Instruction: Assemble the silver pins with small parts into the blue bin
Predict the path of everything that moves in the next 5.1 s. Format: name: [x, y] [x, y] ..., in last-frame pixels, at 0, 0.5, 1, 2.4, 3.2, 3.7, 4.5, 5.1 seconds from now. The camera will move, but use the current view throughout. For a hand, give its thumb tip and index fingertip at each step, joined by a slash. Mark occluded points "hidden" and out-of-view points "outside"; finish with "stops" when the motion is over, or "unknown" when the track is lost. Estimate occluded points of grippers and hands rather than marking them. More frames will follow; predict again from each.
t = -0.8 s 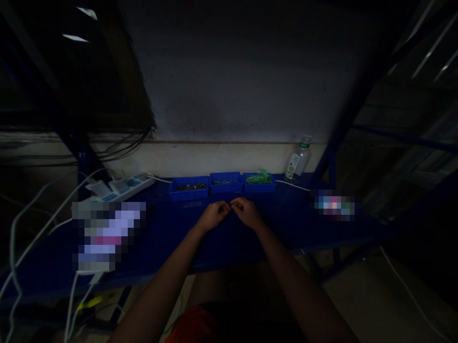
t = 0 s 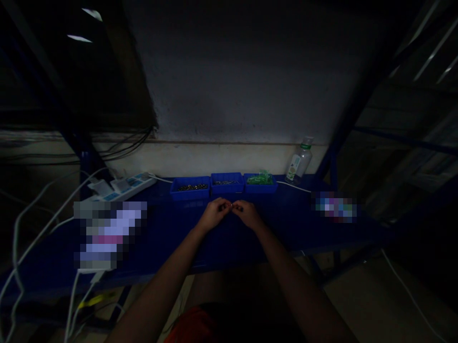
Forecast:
left hand: [231, 207]/[232, 207] [231, 207]/[233, 208] [231, 206]/[232, 206] [226, 189]/[222, 186] [225, 207]/[226, 204] [226, 206]/[228, 201] [228, 205]/[230, 207] [228, 207]/[230, 208]
right hand: [232, 209]/[230, 208] [234, 206]/[231, 207] [235, 206]/[232, 206] [235, 199]/[240, 192] [239, 198]/[243, 195] [238, 202]/[238, 203] [232, 207]/[231, 205] [230, 207]/[230, 206]

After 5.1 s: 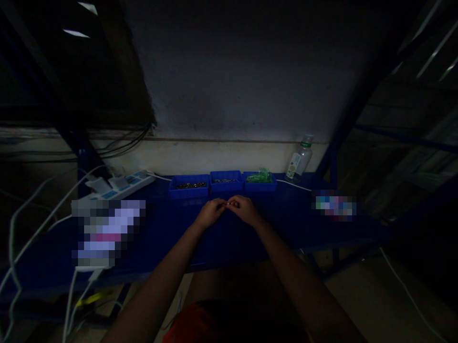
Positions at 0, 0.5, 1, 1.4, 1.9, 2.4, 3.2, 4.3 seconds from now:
left hand: [227, 206]/[229, 206] [227, 203]/[229, 203] [227, 202]/[228, 202] [229, 207]/[230, 209] [228, 204]/[230, 205] [228, 203]/[230, 204] [225, 204]/[228, 204] [208, 191]/[203, 188]

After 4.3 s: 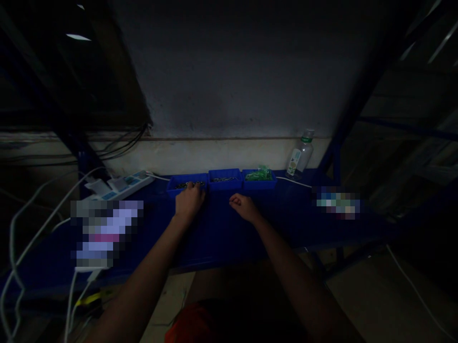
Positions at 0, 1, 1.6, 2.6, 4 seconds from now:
blue bin of small dark metal parts: [188, 185] [189, 196] [209, 202] [218, 202] [219, 201]
left hand: [206, 191]/[201, 188] [203, 203]/[202, 199] [229, 210]/[229, 207] [198, 196]/[199, 199] [199, 196]/[200, 196]
right hand: [232, 203]/[230, 202] [231, 200]/[231, 203] [233, 197]/[232, 200] [237, 195]/[243, 202] [239, 193]/[243, 199]

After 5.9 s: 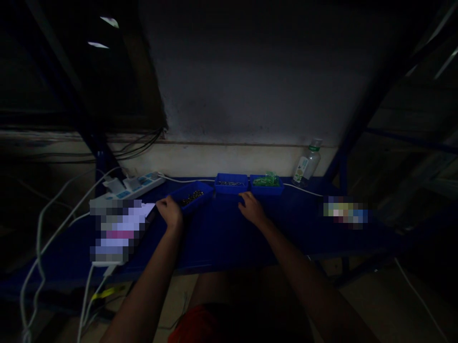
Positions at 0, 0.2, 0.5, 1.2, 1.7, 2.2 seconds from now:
blue bin of small dark metal parts: [191, 197] [195, 197] [201, 197] [193, 195] [200, 194] [200, 196]
left hand: [167, 196]/[168, 198] [171, 195]/[171, 196] [179, 194]/[183, 197] [176, 193]/[179, 195] [185, 192]/[186, 190] [190, 194]/[190, 192]
right hand: [241, 202]/[239, 195] [238, 201]/[236, 189] [238, 201]/[238, 191] [240, 205]/[237, 200] [238, 211]/[236, 205] [241, 210]/[237, 206]

